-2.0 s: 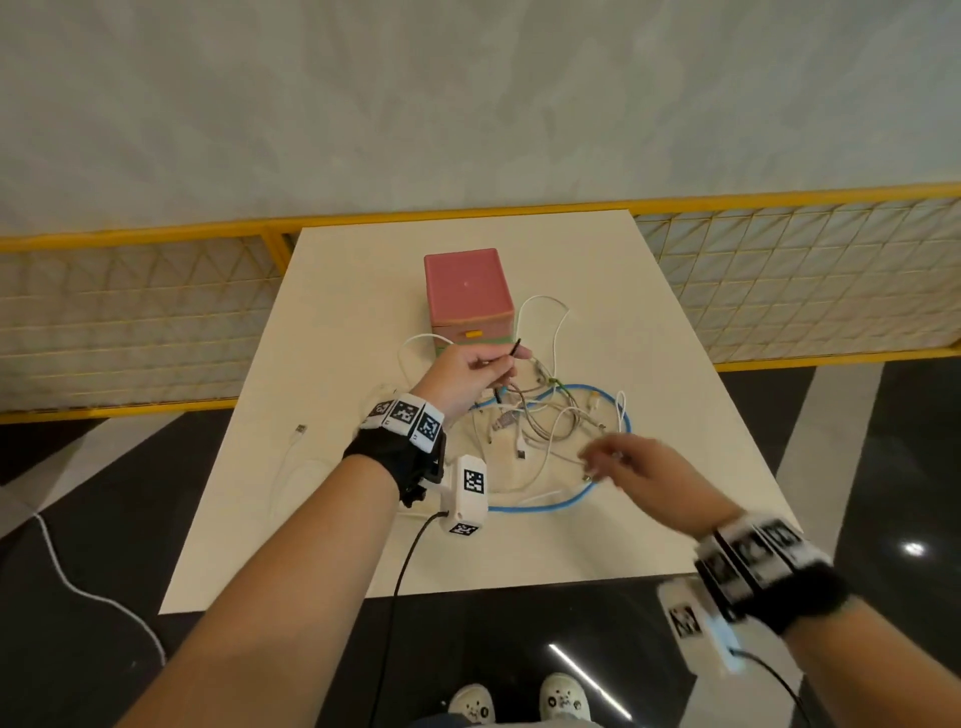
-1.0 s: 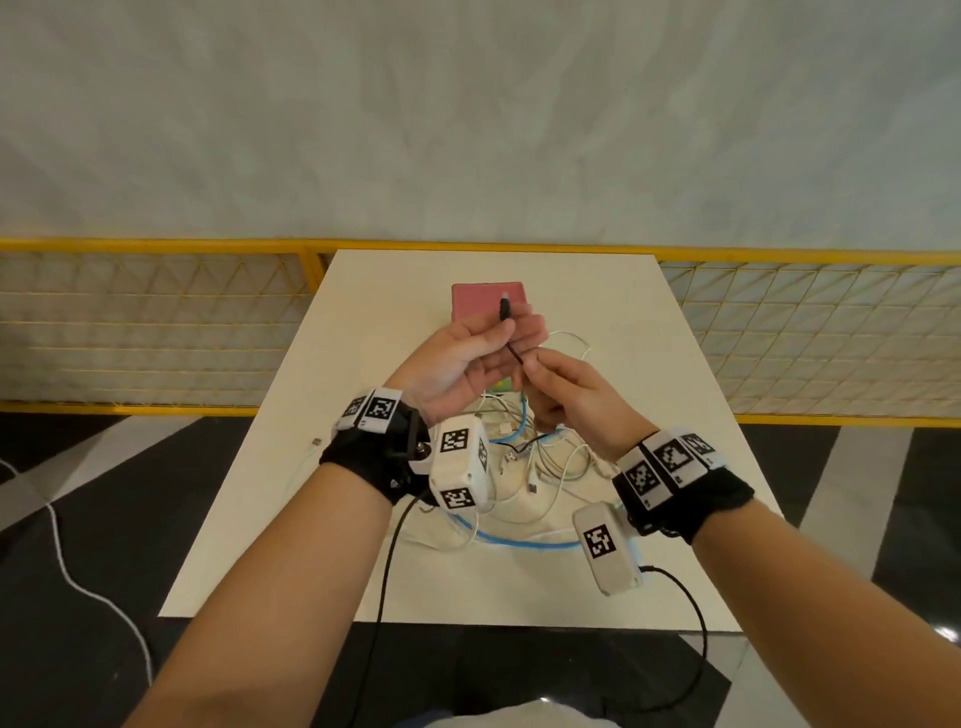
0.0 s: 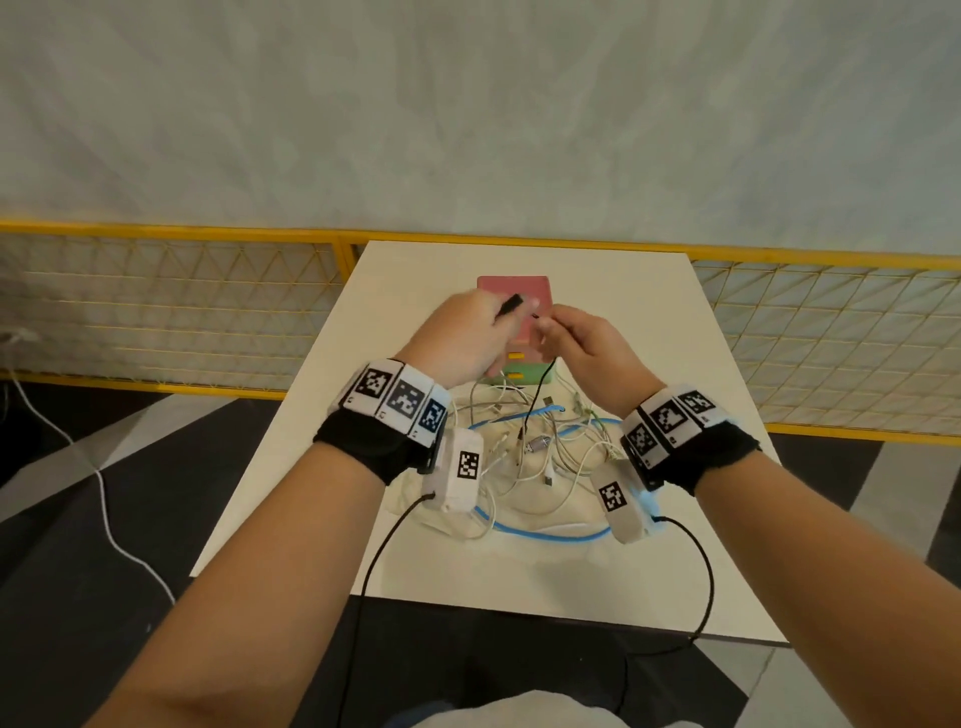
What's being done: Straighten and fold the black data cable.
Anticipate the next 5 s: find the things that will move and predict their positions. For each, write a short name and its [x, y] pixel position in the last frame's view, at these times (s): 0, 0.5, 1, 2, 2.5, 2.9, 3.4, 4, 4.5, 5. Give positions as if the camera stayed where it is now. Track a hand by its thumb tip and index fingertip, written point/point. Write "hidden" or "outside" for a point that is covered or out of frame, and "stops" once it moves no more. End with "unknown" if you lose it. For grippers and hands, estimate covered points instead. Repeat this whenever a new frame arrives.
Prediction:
black data cable: [542, 377] [523, 338] [512, 377] [421, 474] [390, 520] [443, 500] [439, 475] [478, 462] [433, 421] [428, 465]
white data cable: hidden hidden hidden hidden hidden hidden [501, 433] [494, 392] [465, 393] [495, 386]
left hand: [536, 296]/[520, 346] [530, 319]/[523, 330] [515, 320]/[508, 324] [432, 355]/[440, 412] [438, 388]/[455, 404] [447, 390]/[443, 437] [429, 371]/[450, 403] [484, 329]/[496, 364] [395, 250]/[424, 276] [495, 341]/[495, 382]
right hand: [541, 320]/[532, 346] [525, 343]/[521, 367] [528, 416]/[518, 441] [415, 499]/[382, 497] [489, 566]/[452, 512] [485, 468]/[483, 458] [502, 433]/[521, 417] [494, 405]/[484, 425] [503, 418]/[510, 441] [500, 357]/[500, 382]

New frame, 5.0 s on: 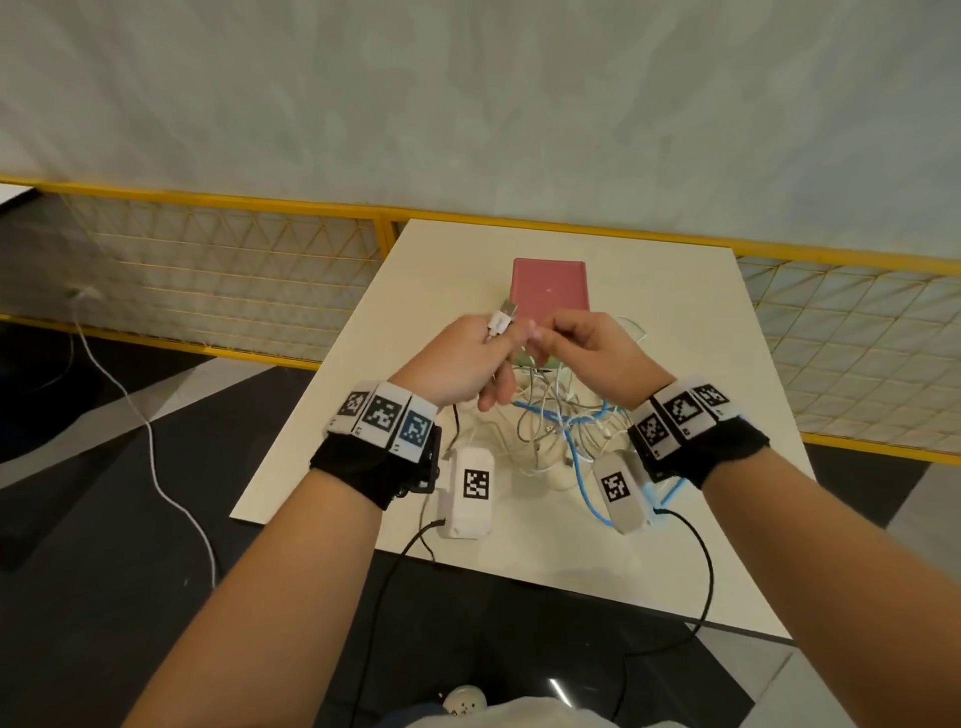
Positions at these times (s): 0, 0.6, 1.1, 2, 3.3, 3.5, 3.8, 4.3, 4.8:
black data cable: [456, 426] [467, 424] [463, 406] [492, 412] [517, 434] [528, 452] [498, 440] [478, 483] [464, 500]
white data cable: [526, 357] [528, 330] [531, 335] [571, 317] [562, 503] [547, 527] [508, 481] [468, 504] [479, 526]
tangle of blue and white cables: [568, 423] [571, 426] [567, 423] [578, 443] stops
left hand: [529, 313]/[526, 352] [557, 317]/[542, 371] [521, 271]/[513, 233] [567, 297]/[555, 329] [521, 272]/[524, 334] [549, 295]/[557, 354] [517, 268]/[513, 304] [503, 291]/[493, 332] [486, 302]/[480, 334]
right hand: [532, 330]/[531, 354] [546, 328]/[538, 350] [551, 351]/[540, 373] [581, 327]/[576, 347] [558, 440]/[548, 442] [527, 395]/[508, 390] [502, 444]/[499, 471] [522, 543]/[493, 518] [470, 572]/[456, 571]

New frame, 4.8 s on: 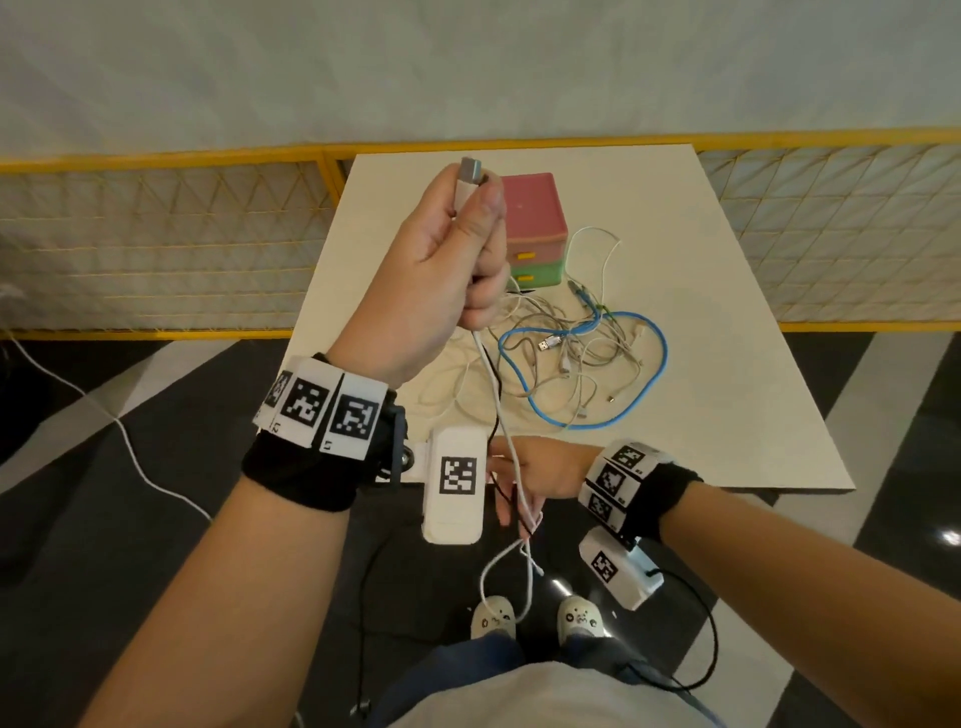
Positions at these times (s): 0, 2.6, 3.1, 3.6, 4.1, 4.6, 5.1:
black data cable: [499, 393] hidden hidden [498, 328] [465, 319] [414, 323] [391, 357]
white data cable: [506, 428] [453, 381] [455, 371] [524, 416] [477, 354] [447, 407] [388, 381]
right hand: [496, 480]/[482, 483] [535, 546]/[522, 553] [551, 511]/[521, 483] [547, 452]/[515, 434] [494, 390]/[488, 410] [511, 466]/[466, 424] [491, 366]/[477, 366]

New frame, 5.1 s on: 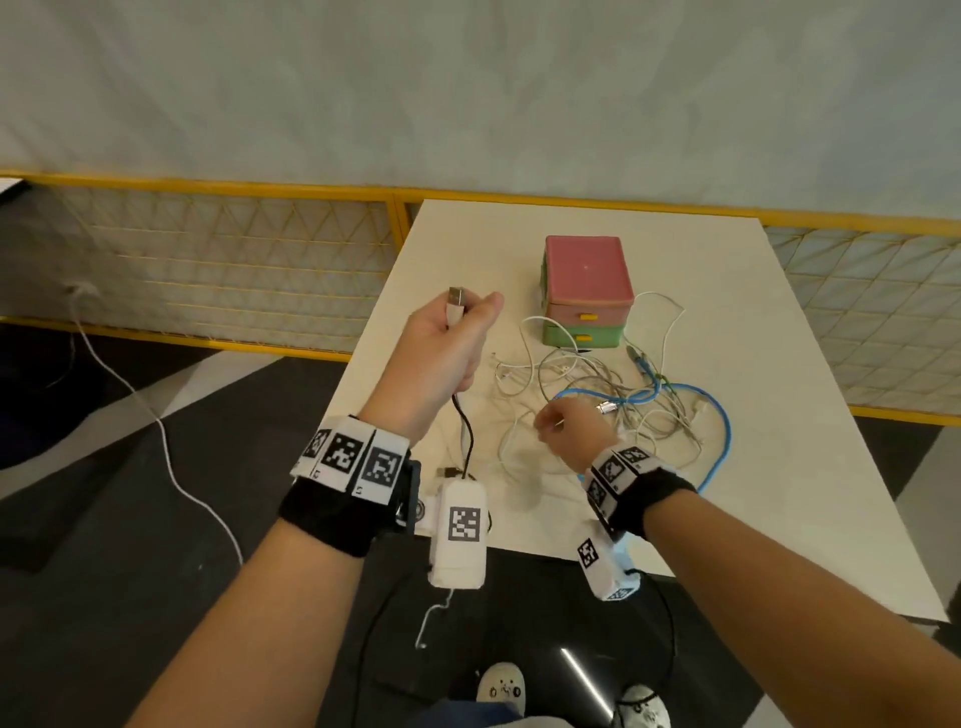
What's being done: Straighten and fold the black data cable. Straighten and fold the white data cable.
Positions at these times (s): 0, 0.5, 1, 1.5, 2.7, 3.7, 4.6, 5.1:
black data cable: [467, 423] [509, 394] [493, 387] [478, 381] [543, 405] [542, 373] [443, 374] [488, 395]
white data cable: [461, 447] [541, 295] [503, 573] [473, 552] [527, 580] [524, 563] [456, 586] [478, 567]
beige data cable: [547, 423] [589, 303] [628, 333] [598, 269] [632, 321] [559, 373] [565, 230] [600, 292]
tangle of blue and white cables: [631, 405] [611, 403] [634, 404] [626, 410] [665, 476] stops
left hand: [490, 298]/[476, 326] [573, 277]/[568, 300] [593, 272]/[580, 284] [518, 227]/[529, 228] [552, 278]/[585, 301] [518, 199]/[551, 195] [469, 178]/[454, 144] [579, 266]/[573, 275]
right hand: [547, 429]/[533, 427] [591, 325]/[582, 320] [602, 281]/[584, 276] [629, 239]/[613, 230] [588, 395]/[554, 377] [605, 420]/[590, 447] [630, 317]/[608, 336] [633, 288]/[632, 305]

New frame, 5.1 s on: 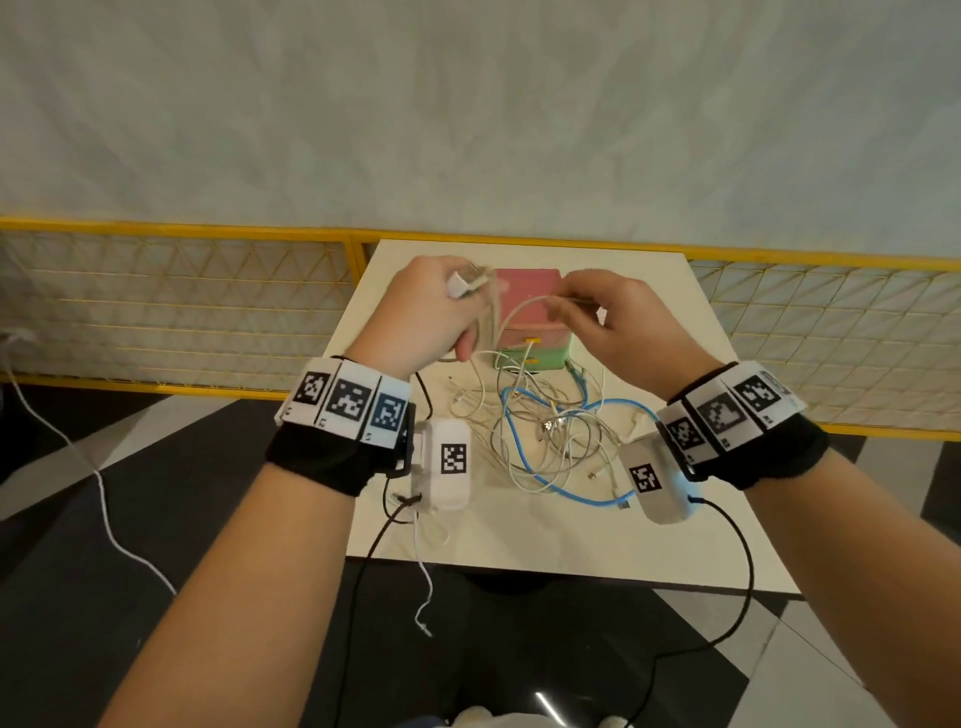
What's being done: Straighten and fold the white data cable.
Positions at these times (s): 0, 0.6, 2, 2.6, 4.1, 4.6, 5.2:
black data cable: [428, 401] [460, 415] [387, 507] [437, 401] [540, 436] [539, 431] [583, 472]
white data cable: [420, 563] [450, 571] [417, 557] [421, 559] [525, 541] [510, 519] [612, 509]
beige data cable: [522, 305] [548, 332] [534, 312] [593, 262] [572, 495] [569, 543] [593, 448]
left hand: [502, 282]/[499, 291] [537, 300]/[534, 325] [529, 278]/[519, 278] [523, 258]/[515, 297] [541, 237]/[531, 268] [532, 241]/[525, 268] [619, 299]/[619, 313]
right hand: [549, 300]/[551, 316] [541, 289]/[538, 293] [529, 268]/[516, 268] [559, 295]/[565, 246] [584, 502]/[553, 497] [592, 506]/[566, 484] [586, 475]/[569, 415]

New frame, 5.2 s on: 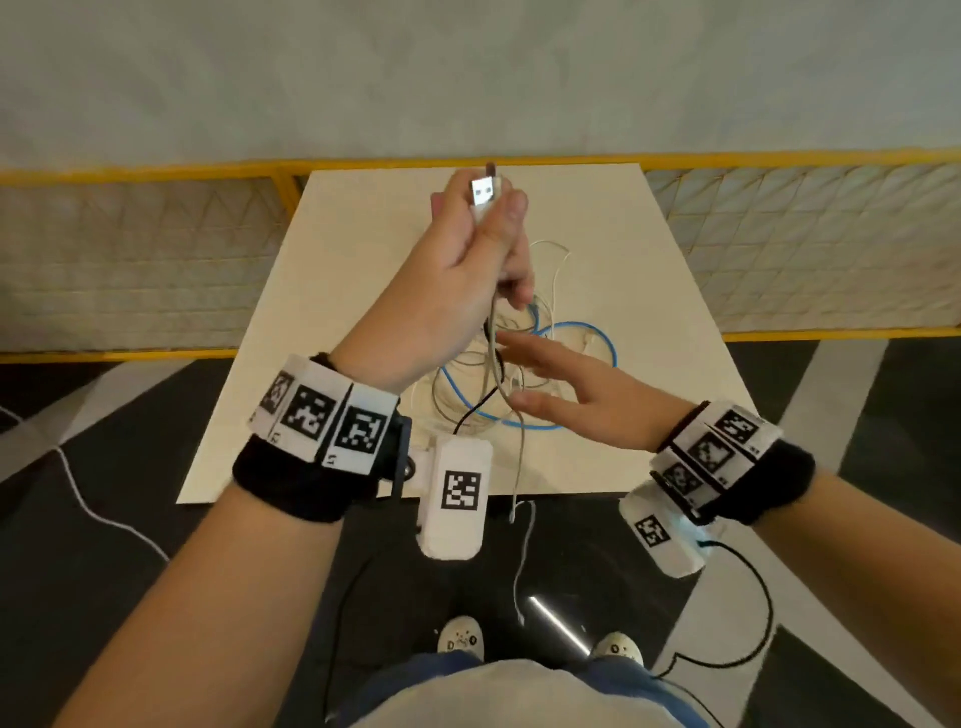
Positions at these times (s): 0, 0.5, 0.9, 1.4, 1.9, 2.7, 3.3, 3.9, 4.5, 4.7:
black data cable: [488, 393] [559, 412] [537, 393] [404, 328] [393, 365] [451, 409] [396, 328] [344, 441] [443, 342] [447, 321]
white data cable: [518, 428] [557, 453] [534, 443] [394, 347] [367, 388] [429, 515] [407, 476] [385, 485] [403, 455] [416, 453]
beige data cable: [497, 368] [563, 430] [539, 429] [400, 335] [374, 385] [405, 435] [427, 471] [407, 484] hidden hidden
grey braided cable: [455, 402] [455, 402] [455, 402] [455, 402] [471, 343] [499, 208] [417, 207] [404, 257] [448, 242] [438, 252]
tangle of blue and white cables: [533, 353] [533, 353] [533, 353] [533, 353] [533, 353] [500, 338] [473, 341] [463, 330] stops
left hand: [512, 199]/[513, 216] [519, 198]/[537, 232] [542, 230]/[561, 265] [318, 110]/[315, 197] [359, 243]/[396, 270] [496, 320]/[512, 324] [341, 211]/[357, 199] [375, 247]/[391, 248] [475, 225]/[491, 234] [453, 198]/[472, 197]
right hand: [507, 398]/[494, 339] [516, 291]/[514, 321] [501, 275]/[493, 297] [532, 464]/[501, 442] [491, 366]/[493, 360] [549, 196]/[533, 206] [480, 291]/[470, 312] [511, 252]/[512, 277] [506, 319]/[492, 332] [490, 337]/[480, 349]

